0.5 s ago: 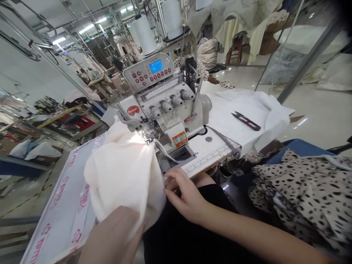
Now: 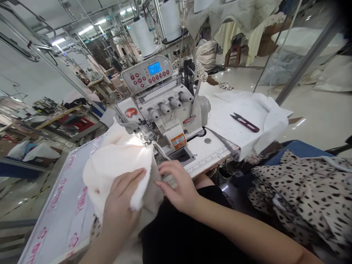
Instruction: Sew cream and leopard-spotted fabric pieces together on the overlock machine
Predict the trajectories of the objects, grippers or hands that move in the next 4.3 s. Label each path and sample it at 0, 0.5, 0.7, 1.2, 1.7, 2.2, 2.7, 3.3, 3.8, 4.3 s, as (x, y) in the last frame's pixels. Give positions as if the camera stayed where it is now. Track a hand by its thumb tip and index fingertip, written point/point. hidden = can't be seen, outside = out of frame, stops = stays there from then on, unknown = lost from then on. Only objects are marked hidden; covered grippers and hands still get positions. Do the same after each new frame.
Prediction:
cream and leopard-spotted garment piece: (118, 172) (120, 173) (117, 175) (115, 169) (127, 200) (127, 237) (124, 255) (119, 254) (121, 241) (121, 239)
left hand: (139, 189)/(147, 174) (147, 197)/(156, 177) (146, 189)/(157, 172) (145, 178)/(152, 171) outside outside outside outside outside outside
right hand: (156, 184)/(156, 176) (159, 191)/(165, 194) (160, 183)/(168, 187) (147, 188)/(149, 188) outside outside outside outside outside outside

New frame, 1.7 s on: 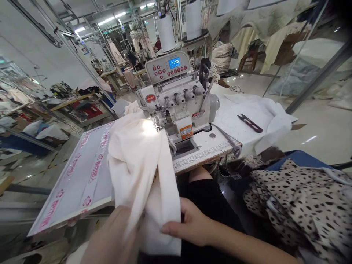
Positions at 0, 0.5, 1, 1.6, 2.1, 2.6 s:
cream and leopard-spotted garment piece: (140, 169) (140, 193) (137, 204) (135, 200) (136, 193) (136, 192)
left hand: (134, 224)/(136, 222) outside outside outside outside outside
right hand: (162, 234)/(157, 218) outside outside outside outside outside

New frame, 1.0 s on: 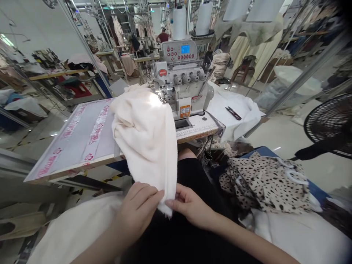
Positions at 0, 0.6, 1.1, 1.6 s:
cream and leopard-spotted garment piece: (147, 143) (147, 138) (148, 135) (148, 134)
left hand: (153, 198)/(164, 193) (156, 202)/(168, 200) (158, 199)/(169, 196) (164, 201)/(171, 198)
right hand: (167, 203)/(163, 198) (170, 195)/(175, 206) (171, 186)/(176, 202) (177, 179)/(176, 202)

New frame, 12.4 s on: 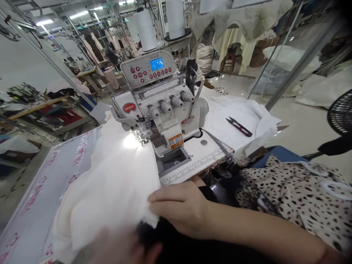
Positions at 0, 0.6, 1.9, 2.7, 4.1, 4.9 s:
cream and leopard-spotted garment piece: (113, 191) (118, 181) (103, 170) (101, 168) (101, 165) (98, 177)
left hand: (144, 225)/(139, 222) (125, 197)/(124, 199) (105, 160)/(121, 145) (138, 164)/(144, 159) (127, 158)/(139, 146) (99, 134)/(102, 134)
right hand: (162, 208)/(153, 213) (176, 203)/(170, 211) (153, 155)/(147, 156) (157, 160)/(149, 160) (150, 151)/(149, 157) (173, 161)/(171, 164)

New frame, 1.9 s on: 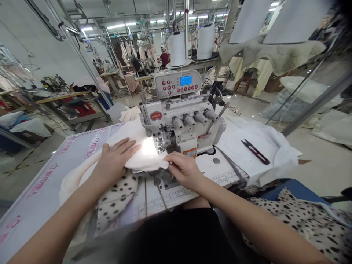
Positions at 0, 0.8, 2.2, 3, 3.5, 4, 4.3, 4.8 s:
cream and leopard-spotted garment piece: (115, 169) (115, 167) (114, 163) (108, 174) (87, 221) (78, 229) outside outside
left hand: (121, 160)/(137, 147) (154, 171)/(161, 168) (143, 163)/(155, 152) (121, 134)/(123, 134) outside (76, 216)/(88, 210) (28, 258)/(32, 234) outside
right hand: (170, 165)/(164, 165) (173, 171)/(166, 169) (167, 160)/(165, 165) (185, 174)/(182, 177) (173, 191)/(170, 193) (107, 202)/(102, 182) outside (48, 229)/(15, 215)

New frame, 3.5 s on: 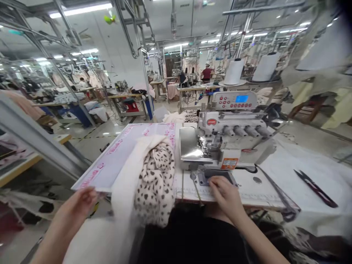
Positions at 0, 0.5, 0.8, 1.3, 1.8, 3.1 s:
cream and leopard-spotted garment piece: (146, 180) (141, 182) (114, 192) (115, 200) (90, 221) (90, 151)
left hand: (90, 185)/(97, 187) (147, 171)/(149, 172) (120, 183)/(119, 173) (118, 209)/(122, 198) (51, 247)/(58, 245) outside
right hand: (211, 185)/(208, 185) (161, 172)/(159, 157) (118, 246)/(117, 241) (128, 173)/(118, 157) (119, 171)/(121, 170) unknown

